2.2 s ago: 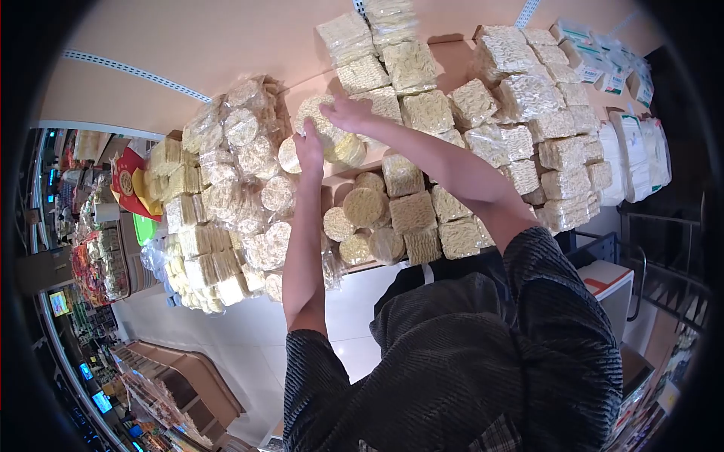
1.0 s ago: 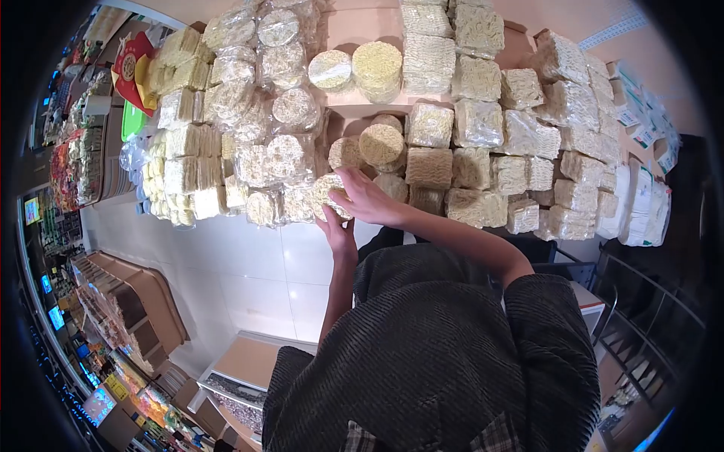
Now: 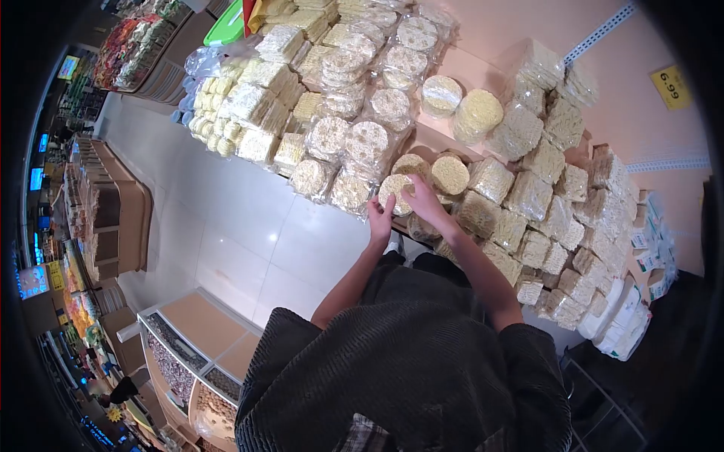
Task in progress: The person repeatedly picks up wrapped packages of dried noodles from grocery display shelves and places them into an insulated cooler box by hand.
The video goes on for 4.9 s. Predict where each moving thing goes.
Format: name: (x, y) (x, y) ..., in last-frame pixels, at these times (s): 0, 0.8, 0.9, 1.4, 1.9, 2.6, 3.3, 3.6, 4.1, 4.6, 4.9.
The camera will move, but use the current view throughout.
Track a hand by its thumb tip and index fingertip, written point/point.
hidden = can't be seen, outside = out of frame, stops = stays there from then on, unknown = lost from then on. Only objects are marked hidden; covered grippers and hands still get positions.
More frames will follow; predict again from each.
round wrapped noodle pack: (397, 194) (403, 183) (403, 181) (404, 174) (407, 168) stops
left hand: (392, 197)/(384, 196) (397, 184)/(390, 181) (398, 184)/(390, 181) (398, 175)/(390, 174) (396, 166)/(398, 166) (399, 191)/(392, 186) (400, 219)/(397, 214) (399, 243)/(396, 238) (479, 327)/(482, 324) (465, 341)/(468, 337) (436, 326)/(441, 323)
right hand: (402, 190)/(410, 176) (409, 181)/(415, 164) (408, 179)/(414, 162) (410, 163)/(415, 155) (420, 149)/(419, 148) (482, 228)/(478, 223) (490, 324)/(488, 319) (526, 380)/(526, 373) (480, 408)/(479, 408) (508, 386)/(517, 389) (507, 382)/(522, 384)

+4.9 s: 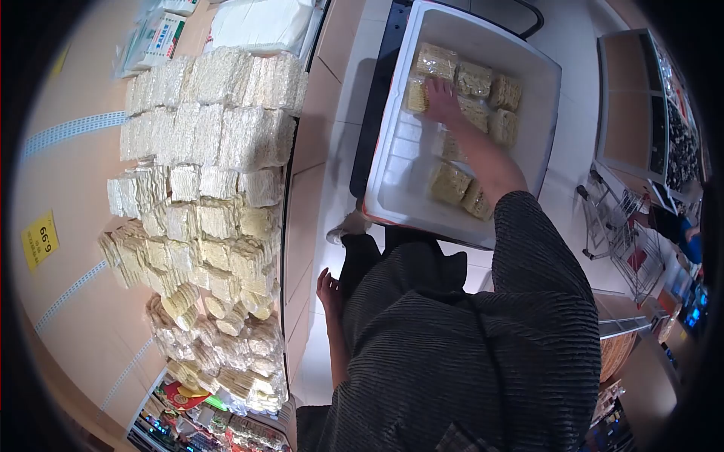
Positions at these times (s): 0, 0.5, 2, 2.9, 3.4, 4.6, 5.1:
yellow rectangular wavy noodle pack: (424, 96) (425, 102) (263, 311) (228, 335) (227, 326) (212, 303) (215, 295)
left hand: (333, 278)/(330, 272) (333, 276)/(330, 268) (265, 310)/(254, 296) (230, 345)/(227, 329) (229, 337)/(227, 325) (212, 317)/(205, 306) (216, 309)/(205, 300)
right hand: (426, 111)/(427, 80) (425, 118)/(426, 81) (263, 321)/(239, 287) (226, 337)/(219, 312) (224, 319)/(224, 303) (215, 293)/(207, 274) (217, 289)/(205, 265)

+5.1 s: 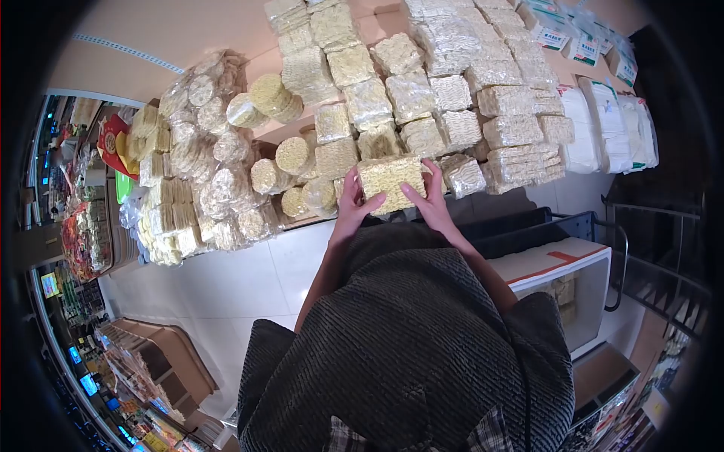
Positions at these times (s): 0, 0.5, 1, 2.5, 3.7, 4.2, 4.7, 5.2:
yellow rectangular wavy noodle pack: (391, 184) (385, 181) (377, 182) (358, 194) (330, 153) (330, 157) (314, 124) (324, 115)
left hand: (385, 196)/(365, 166) (384, 189)/(364, 162) (372, 187)/(366, 171) (349, 198)/(347, 186) (309, 149)/(317, 150) (312, 163)/(319, 163) (316, 137)/(317, 138) (318, 120)/(320, 125)
right hand: (404, 187)/(420, 160) (397, 183)/(418, 159) (394, 189)/(409, 165) (380, 199)/(386, 173) (338, 150)/(354, 136) (339, 147)/(344, 138) (309, 105)/(314, 104) (306, 100)/(309, 99)

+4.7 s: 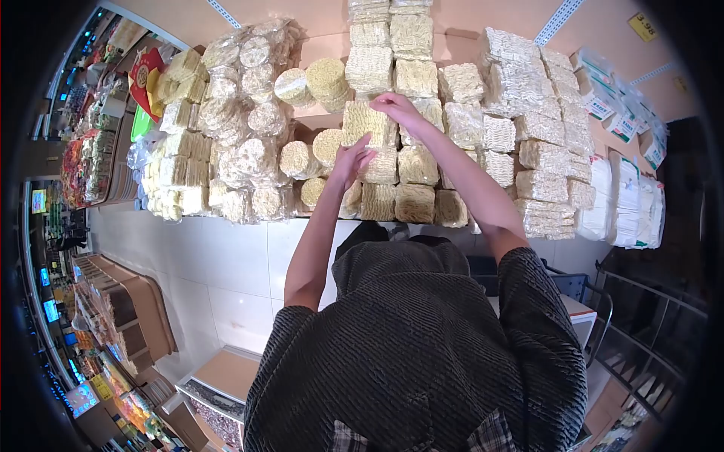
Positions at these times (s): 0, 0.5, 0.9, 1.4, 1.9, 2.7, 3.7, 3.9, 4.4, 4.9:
left hand: (367, 138)/(364, 139) (372, 122)/(369, 127) (372, 119)/(368, 128) (372, 117)/(369, 122) (367, 132)/(343, 123) (377, 150)/(346, 132) (367, 269)/(357, 251) (382, 281)/(374, 263) (425, 305)/(427, 300) (436, 325)/(434, 315)
right hand: (370, 104)/(372, 105) (365, 97)/(367, 97) (369, 98)/(373, 99) (368, 100)/(376, 99) (452, 110)/(446, 106) (438, 221)/(431, 214) (434, 320)/(431, 314) (457, 329)/(455, 324) (531, 370)/(523, 366) (504, 361)/(522, 357)

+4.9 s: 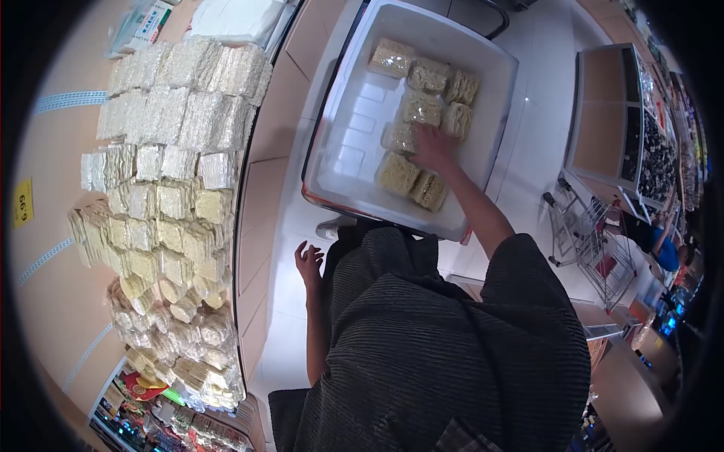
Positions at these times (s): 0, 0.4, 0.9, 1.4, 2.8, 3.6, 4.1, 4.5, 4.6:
long pale wrapped noodle pack: (409, 140) (407, 138) (403, 128) (276, 208) (153, 233) (122, 67) stops
left hand: (311, 246)/(306, 241) (319, 255)/(313, 252) (312, 259)/(305, 255) (248, 272)/(230, 241) (121, 233)/(138, 208) (165, 209)/(171, 200) (172, 221)/(177, 213) (173, 230)/(179, 222) (172, 231)/(176, 223)
right hand: (411, 154)/(417, 123) (404, 152)/(409, 120) (416, 152)/(412, 118) (294, 237)/(291, 175) (170, 258)/(168, 228) (116, 83)/(124, 80) (107, 80)/(127, 75) (112, 82)/(133, 77) (113, 81)/(134, 76)

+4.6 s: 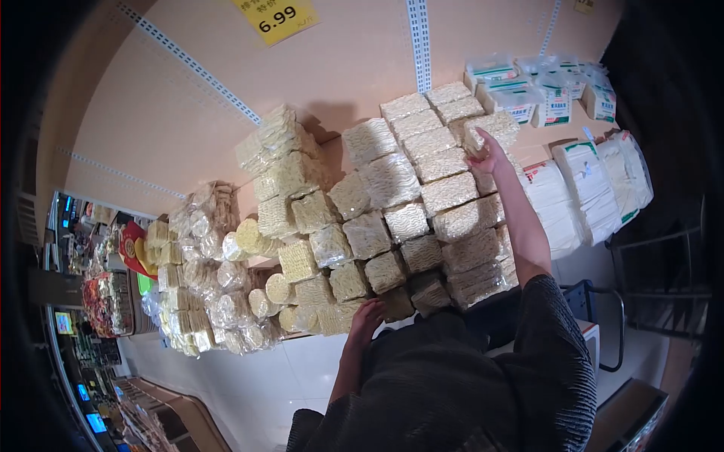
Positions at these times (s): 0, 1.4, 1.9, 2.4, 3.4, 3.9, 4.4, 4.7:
yellow square curly noodle pack: (489, 404) (489, 404) (489, 404) (489, 405) (501, 412) outside (376, 437) (346, 421)
left hand: (371, 304)/(376, 299) (336, 359)/(340, 352) (367, 388)/(372, 381) (367, 411)/(368, 402) (375, 414)/(374, 405) outside/(423, 435) (374, 436)/(372, 416) (343, 418)/(346, 402)
right hand: (475, 128)/(475, 142) (516, 425)/(502, 428) (491, 406)/(510, 395) (481, 406)/(497, 394) (496, 415)/(514, 401) outside/(481, 438) (386, 432)/(395, 416) (355, 422)/(373, 397)

